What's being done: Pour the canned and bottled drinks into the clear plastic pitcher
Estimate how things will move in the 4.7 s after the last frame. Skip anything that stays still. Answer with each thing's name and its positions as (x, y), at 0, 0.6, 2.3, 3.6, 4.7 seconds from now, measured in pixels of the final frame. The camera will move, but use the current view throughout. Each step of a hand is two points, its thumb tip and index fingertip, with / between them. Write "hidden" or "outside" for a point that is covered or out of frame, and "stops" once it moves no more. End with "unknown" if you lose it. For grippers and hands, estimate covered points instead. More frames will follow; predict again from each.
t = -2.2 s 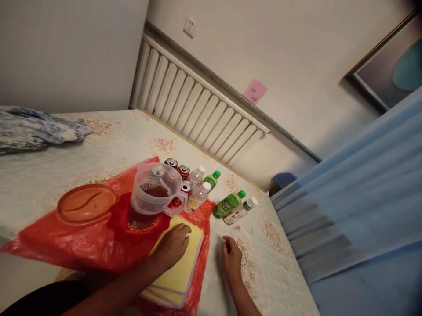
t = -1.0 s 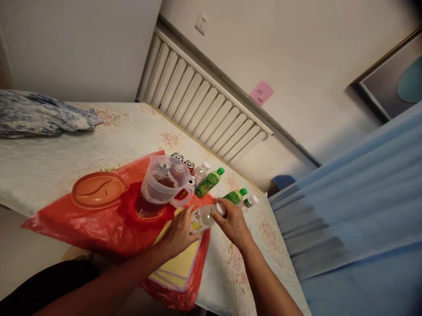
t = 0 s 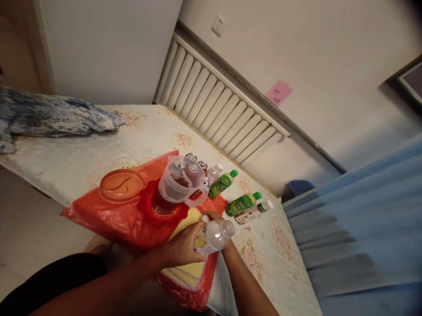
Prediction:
clear plastic pitcher: (178, 184) (178, 185) (256, 220) (231, 214) (230, 214)
clear bottle with lemon label: (211, 237) (208, 244) (200, 201) (188, 197) (189, 198)
white bottle cap: (206, 219) (198, 225) stops
left hand: (203, 256)/(209, 226) (199, 268)/(206, 237) (191, 221)/(196, 199) (181, 211)/(185, 190) (181, 212)/(184, 193)
right hand: (205, 221)/(203, 218) (208, 190)/(198, 198) (303, 211)/(311, 228) (261, 185)/(270, 203) (253, 179)/(261, 195)

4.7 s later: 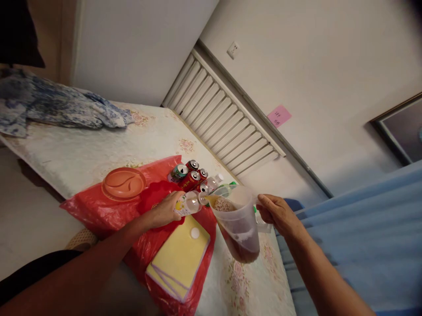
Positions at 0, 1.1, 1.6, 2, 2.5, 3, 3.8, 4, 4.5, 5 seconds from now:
clear plastic pitcher: (237, 224) (239, 225) (239, 225) (230, 223) (226, 214) (191, 190) (186, 187) stops
clear bottle with lemon label: (189, 204) (189, 204) (188, 204) (188, 204) (186, 190) (159, 170) (156, 181) (177, 213) (206, 239) (209, 238)
white bottle cap: (194, 233) (194, 233) (194, 233) (194, 233) (194, 233) (194, 233) (194, 233) (196, 232) (228, 228) (237, 229)
right hand: (257, 194)/(262, 210) (259, 194)/(266, 210) (258, 195)/(264, 211) (257, 200)/(261, 219) (262, 198)/(263, 214) (225, 188)/(224, 200) (208, 210)/(209, 207) (195, 231)/(199, 223) (222, 229)/(223, 223) (231, 234)/(228, 225)

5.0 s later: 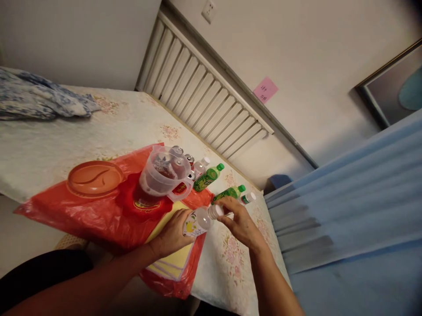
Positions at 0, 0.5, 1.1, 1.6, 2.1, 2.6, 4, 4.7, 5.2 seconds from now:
clear bottle with lemon label: (197, 222) (198, 223) (198, 218) (204, 220) (235, 226) (251, 222) (246, 212) (246, 212) (251, 208)
white bottle cap: (218, 210) (217, 212) (215, 208) (219, 213) (253, 222) (265, 220) (256, 208) stops
left hand: (190, 236)/(195, 213) (190, 236)/(196, 214) (191, 233)/(194, 210) (197, 237)/(199, 214) (195, 238)/(201, 218) (198, 233)/(203, 219) (195, 235)/(200, 222) stops
right hand: (215, 215)/(212, 207) (213, 216)/(212, 211) (207, 229)/(213, 207) (193, 236)/(200, 220) (228, 235)/(233, 228) (246, 226)/(249, 225) (232, 219)/(237, 220) (232, 218)/(238, 219) (227, 215)/(229, 211)

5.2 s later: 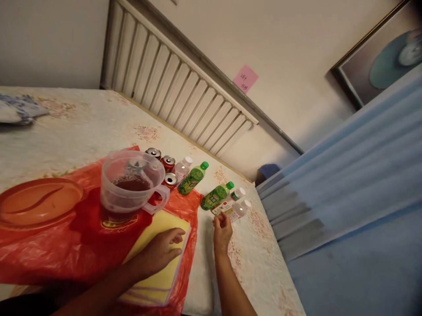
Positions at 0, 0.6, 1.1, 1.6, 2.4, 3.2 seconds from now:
clear plastic pitcher: (129, 187) (129, 187) (129, 187) (129, 187) (129, 187) (138, 185)
green tea bottle: (192, 179) (190, 182) (193, 209) (185, 236) (181, 255) (171, 258)
green bottle cap: (204, 165) (203, 166) (217, 192) (203, 220) hidden hidden
left hand: (177, 250)/(185, 235) (173, 249)/(181, 237) (176, 239)/(173, 210) (175, 257)/(182, 228) (155, 296)/(171, 252) (128, 311)/(157, 259)
right hand: (217, 217)/(220, 212) (200, 169)/(199, 162) (213, 195)/(209, 190) (199, 223)/(195, 218) (163, 229)/(166, 223) (171, 177)/(176, 194)

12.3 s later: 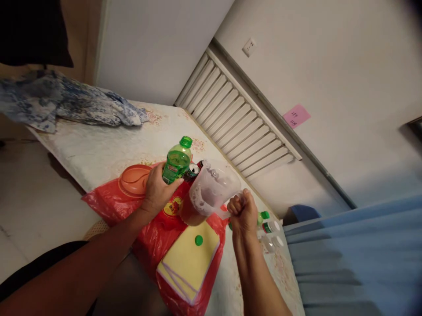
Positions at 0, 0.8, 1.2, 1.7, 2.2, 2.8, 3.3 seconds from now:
clear plastic pitcher: (207, 193) (196, 188) stops
green tea bottle: (177, 162) (169, 164) (206, 232) (222, 243) (223, 243) (224, 239) (230, 245)
green bottle cap: (198, 240) (198, 240) (222, 238) (264, 236) (257, 238) (249, 230) (256, 239)
left hand: (181, 178)/(170, 165) (175, 182)/(163, 169) (201, 247)/(200, 222) (212, 257)/(218, 234) (212, 256)/(219, 234) (214, 253)/(219, 230) (218, 253)/(224, 235)
right hand: (245, 188)/(243, 202) (213, 220)/(216, 215) (200, 242)/(200, 238) (260, 238)/(258, 227) (253, 240)/(250, 232) (238, 251)/(243, 230) (218, 251)/(226, 243)

